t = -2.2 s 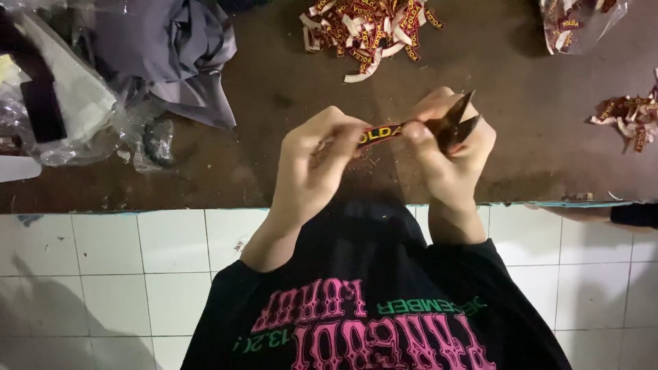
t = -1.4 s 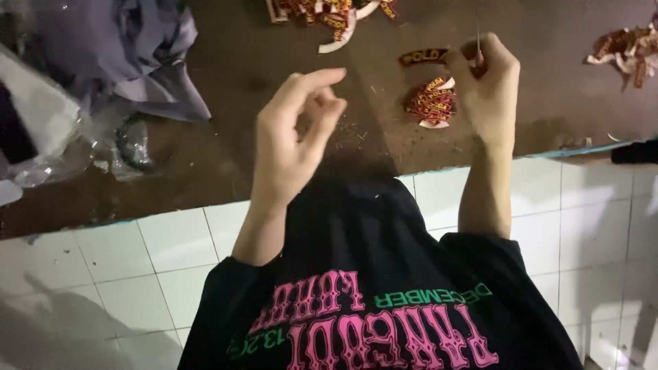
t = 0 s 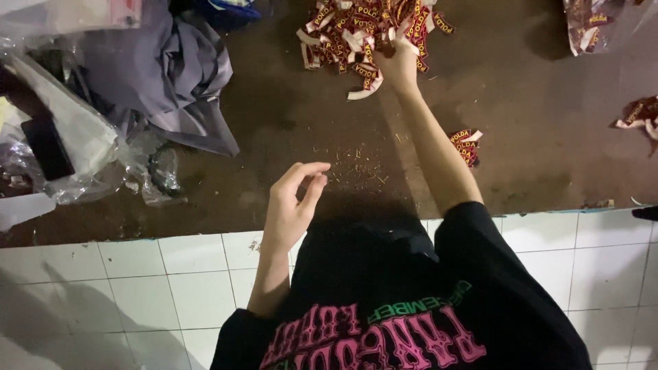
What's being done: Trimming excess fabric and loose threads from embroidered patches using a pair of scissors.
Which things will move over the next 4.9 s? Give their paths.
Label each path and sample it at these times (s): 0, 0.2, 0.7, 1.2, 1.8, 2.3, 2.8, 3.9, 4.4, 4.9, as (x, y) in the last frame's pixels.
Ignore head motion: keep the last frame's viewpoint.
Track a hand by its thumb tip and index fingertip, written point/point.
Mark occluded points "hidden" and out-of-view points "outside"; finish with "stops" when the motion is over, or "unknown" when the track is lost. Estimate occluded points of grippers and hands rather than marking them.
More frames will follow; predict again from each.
small metal thread snips: (389, 45) (380, 83) (446, 203) (390, 213) (390, 211) (384, 212) (380, 210) (440, 228) (386, 214) (383, 219)
curved POLDA embroidered patch: hidden hidden (363, 199) (374, 200) (372, 201) (376, 202) (380, 197) (378, 195) (376, 198) (369, 198)
left hand: (324, 178)/(329, 169) (323, 172)/(324, 156) (334, 199)/(343, 198) (346, 211)/(353, 204) (343, 213)/(352, 214) (342, 212)/(352, 210) (348, 209)/(356, 203) (344, 209)/(350, 198) (348, 215)/(355, 202) (343, 212)/(348, 205)
right hand: (376, 54)/(381, 60) (367, 86)/(383, 106) (409, 213)/(448, 178) (381, 218)/(397, 205) (374, 218)/(386, 203) (370, 218)/(383, 204) (368, 216)/(381, 204) (412, 217)/(436, 201) (371, 216)/(390, 206) (373, 218)/(385, 210)

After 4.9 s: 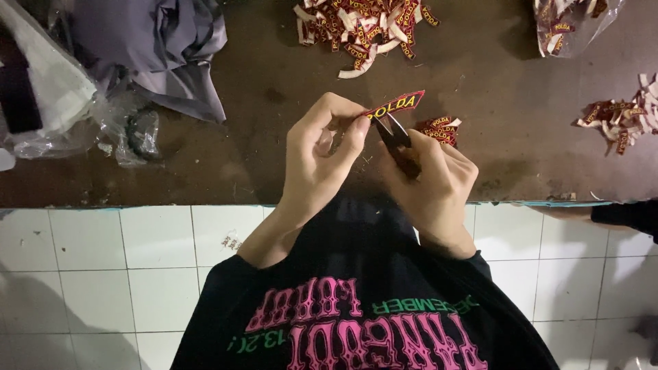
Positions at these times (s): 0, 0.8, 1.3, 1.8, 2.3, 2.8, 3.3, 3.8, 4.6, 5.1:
small metal thread snips: (398, 144) (391, 140) (392, 139) (400, 142) (396, 144) (392, 146) (454, 122) (410, 143) (399, 144) (388, 140)
curved POLDA embroidered patch: (391, 107) (394, 112) (395, 114) (395, 112) (390, 110) (394, 119) (393, 131) (376, 121) (373, 120) (377, 127)
left hand: (363, 121)/(368, 117) (364, 125)/(368, 121) (361, 123)/(372, 119) (363, 128)/(372, 123) (363, 127)/(367, 123) (360, 133)/(368, 130) (364, 139)/(372, 136) (362, 127)/(370, 117) (361, 133)/(364, 126) (361, 138)/(366, 132)
right hand: (386, 145)/(401, 133) (378, 145)/(388, 131) (378, 149)/(391, 134) (387, 147)/(402, 134) (385, 148)/(398, 136) (373, 158)/(394, 134) (419, 122)/(419, 125) (388, 148)/(412, 142) (380, 152)/(399, 143) (372, 152)/(387, 140)

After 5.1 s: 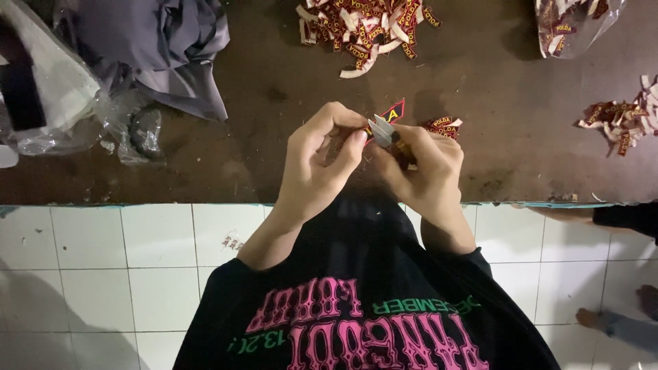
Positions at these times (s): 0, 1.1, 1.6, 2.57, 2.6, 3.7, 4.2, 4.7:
small metal thread snips: (389, 137) (394, 136) (395, 138) (390, 147) (390, 148) (385, 140) (386, 139) (426, 153)
curved POLDA embroidered patch: (378, 122) (381, 115) (374, 115) (366, 131) (366, 132) (374, 126) (374, 123) (372, 119)
left hand: (362, 134)/(367, 128) (363, 127)/(373, 119) (357, 124)/(367, 121) (350, 131)/(350, 149) (351, 130)/(349, 149) (353, 131)/(365, 136) (355, 127)/(366, 134) (357, 124)/(367, 125)
right hand: (373, 148)/(388, 137) (381, 148)/(391, 134) (385, 149)/(399, 137) (371, 143)/(385, 134) (371, 143)/(385, 135) (374, 156)/(384, 131) (379, 151)/(385, 133) (382, 165)/(402, 132)

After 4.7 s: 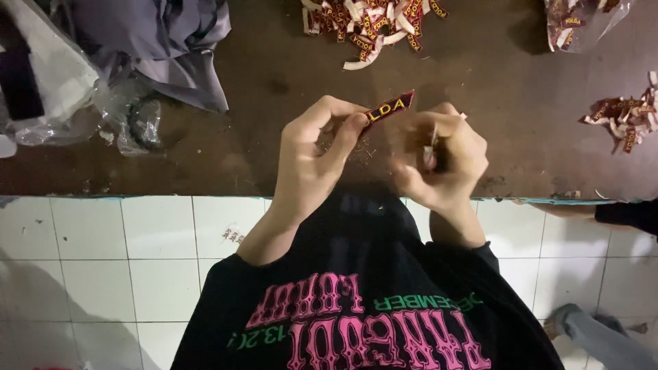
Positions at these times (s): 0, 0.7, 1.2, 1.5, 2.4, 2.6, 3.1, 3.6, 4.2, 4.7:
small metal thread snips: (432, 149) (377, 134) (398, 132) (398, 134) (405, 150) (399, 145) (413, 156) (397, 124) (388, 127) (387, 130)
curved POLDA embroidered patch: (377, 113) (379, 110) (381, 114) (378, 116) (364, 118) (361, 120) (352, 106) (359, 109) (357, 116) (359, 114)
left hand: (362, 119)/(372, 119) (363, 125)/(370, 117) (356, 121)/(367, 117) (357, 125)/(367, 123) (364, 124)/(372, 118) (365, 121)/(371, 116) (350, 113)/(356, 107) (358, 117)/(365, 105) (361, 123)/(365, 119) (358, 118)/(370, 110)
right hand: (387, 161)/(407, 127) (374, 124)/(383, 119) (383, 144)/(406, 128) (388, 140)/(406, 130) (394, 121)/(384, 118) (382, 125)/(381, 111) (386, 149)/(394, 148) (383, 139)/(401, 120) (372, 141)/(397, 123) (373, 143)/(390, 125)

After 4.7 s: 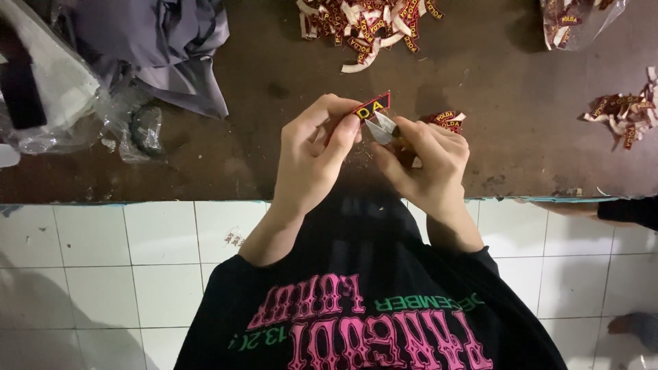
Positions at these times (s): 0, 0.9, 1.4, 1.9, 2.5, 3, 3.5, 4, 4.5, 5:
small metal thread snips: (386, 131) (421, 138) (401, 148) (392, 139) (399, 129) (449, 116) (427, 106) (415, 124) (393, 119) (428, 130)
curved POLDA embroidered patch: (358, 115) (360, 123) (359, 127) (357, 128) (350, 126) (351, 123) (342, 111) (336, 106) (348, 114) (361, 125)
left hand: (357, 119)/(368, 111) (361, 129)/(367, 119) (364, 131)/(370, 120) (363, 135)/(366, 124) (352, 124)/(360, 121) (345, 121)/(358, 118) (336, 111)/(345, 108) (333, 112)/(336, 101) (347, 124)/(348, 112) (356, 131)/(359, 123)
right hand: (372, 143)/(389, 125) (380, 121)/(381, 114) (377, 121)/(374, 123) (375, 114)/(372, 115) (383, 147)/(402, 118) (423, 110)/(408, 91) (397, 107)/(393, 79) (389, 126)/(397, 104) (382, 123)/(388, 112) (399, 134)/(416, 91)

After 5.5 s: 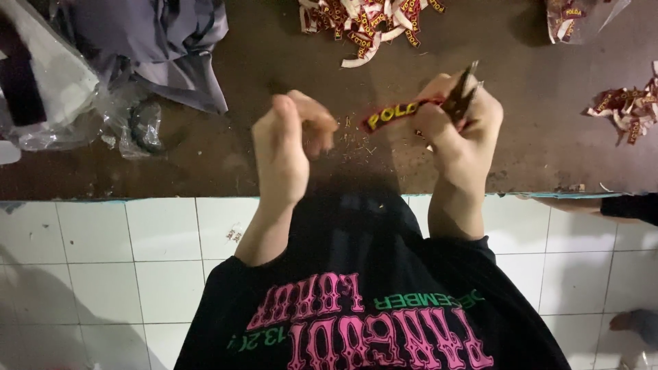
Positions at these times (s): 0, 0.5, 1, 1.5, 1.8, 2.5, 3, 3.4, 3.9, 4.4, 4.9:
small metal thread snips: (461, 97) (427, 117) (397, 136) (399, 140) (395, 140) (394, 143) (423, 145) (414, 151) (415, 140) stops
curved POLDA embroidered patch: (399, 111) (381, 120) (388, 125) (385, 133) (384, 130) (384, 135) (382, 125) (376, 112) (358, 135) (356, 142) (356, 141)
left hand: (278, 100)/(335, 128) (379, 128)/(380, 115) (386, 130)/(385, 125) (385, 137)/(383, 131) (382, 133)/(382, 128) (389, 138)/(388, 136) (383, 127)/(381, 119) (373, 116)/(378, 107) (376, 133)/(381, 126) (378, 141)/(387, 133) (377, 140)/(389, 135)
right hand: (415, 113)/(416, 119) (412, 128)/(407, 111) (393, 151)/(392, 154) (393, 147)/(389, 157) (389, 153)/(391, 158) (390, 155)/(384, 162) (393, 150)/(396, 145) (390, 148)/(391, 140) (396, 149)/(427, 134) (400, 156)/(427, 139) (398, 155)/(424, 140)

